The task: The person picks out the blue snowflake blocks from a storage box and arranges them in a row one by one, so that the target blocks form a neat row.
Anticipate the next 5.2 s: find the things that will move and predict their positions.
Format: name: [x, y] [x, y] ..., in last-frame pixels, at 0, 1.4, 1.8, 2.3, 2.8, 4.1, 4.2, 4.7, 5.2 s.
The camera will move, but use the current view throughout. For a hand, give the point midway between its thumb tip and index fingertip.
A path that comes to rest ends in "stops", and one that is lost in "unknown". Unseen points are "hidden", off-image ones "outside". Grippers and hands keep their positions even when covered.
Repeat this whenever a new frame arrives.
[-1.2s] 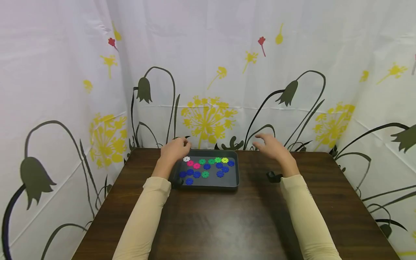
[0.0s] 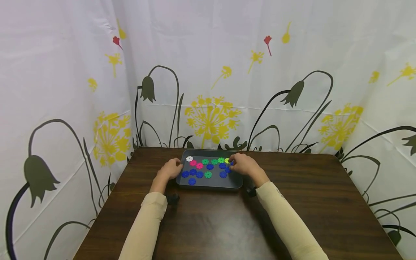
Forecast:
blue snowflake block: [228, 170] [229, 169] [229, 168] [230, 169] [229, 167] [247, 164] [248, 165] [246, 169] [246, 170]
right hand: [221, 164] [220, 170] [221, 169] [221, 168] [220, 166] [241, 160] [241, 161] [240, 167] [242, 165]

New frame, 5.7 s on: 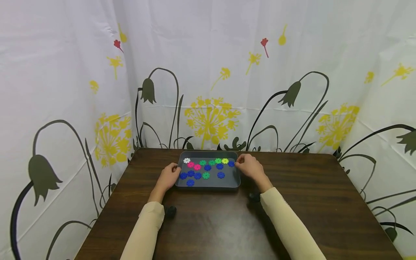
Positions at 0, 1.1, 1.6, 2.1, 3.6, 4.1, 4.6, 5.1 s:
blue snowflake block: [221, 175] [221, 175] [220, 174] [220, 173] [232, 165] [244, 165] [254, 167] [254, 169]
right hand: [228, 163] [213, 174] [214, 175] [213, 174] [225, 163] [237, 161] [247, 164] [248, 167]

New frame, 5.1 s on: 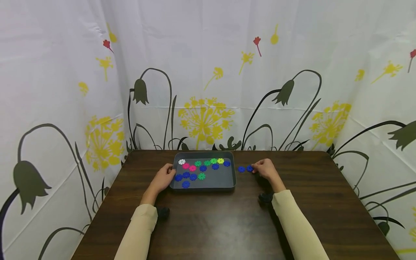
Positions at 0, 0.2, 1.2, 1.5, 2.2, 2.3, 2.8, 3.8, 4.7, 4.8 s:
right hand: [244, 167] [243, 167] [241, 163] [233, 159] [213, 160] [211, 162] [207, 166] stops

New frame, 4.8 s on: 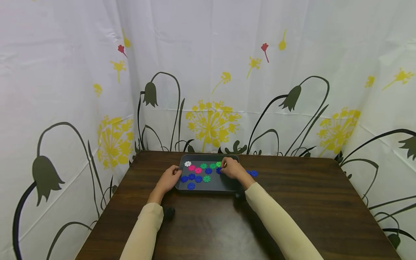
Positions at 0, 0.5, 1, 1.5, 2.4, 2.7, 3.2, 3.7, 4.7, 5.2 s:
blue snowflake block: [219, 170] [221, 170] [224, 169] [229, 166] [251, 162] [257, 164] [262, 171] [261, 173] stops
right hand: [213, 169] [216, 168] [219, 168] [224, 166] [246, 160] [252, 164] [256, 170] [255, 170] [254, 165] [230, 160]

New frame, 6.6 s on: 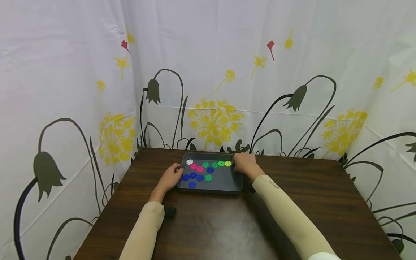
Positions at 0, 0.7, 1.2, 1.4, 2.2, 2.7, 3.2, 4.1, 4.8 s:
blue snowflake block: hidden hidden hidden hidden hidden [234, 166] [245, 159] [271, 168] [271, 175]
right hand: [227, 168] [227, 167] [227, 166] [226, 167] [226, 166] [230, 164] [240, 158] [264, 169] [265, 176]

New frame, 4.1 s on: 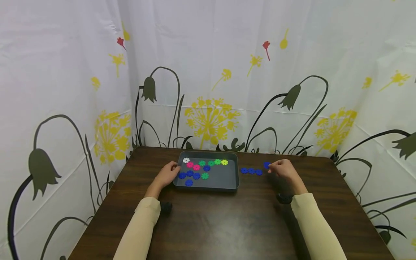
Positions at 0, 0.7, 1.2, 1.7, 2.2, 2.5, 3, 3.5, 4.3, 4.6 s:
right hand: [260, 167] [260, 174] [261, 172] [251, 160] [218, 161] [206, 162] [200, 166] stops

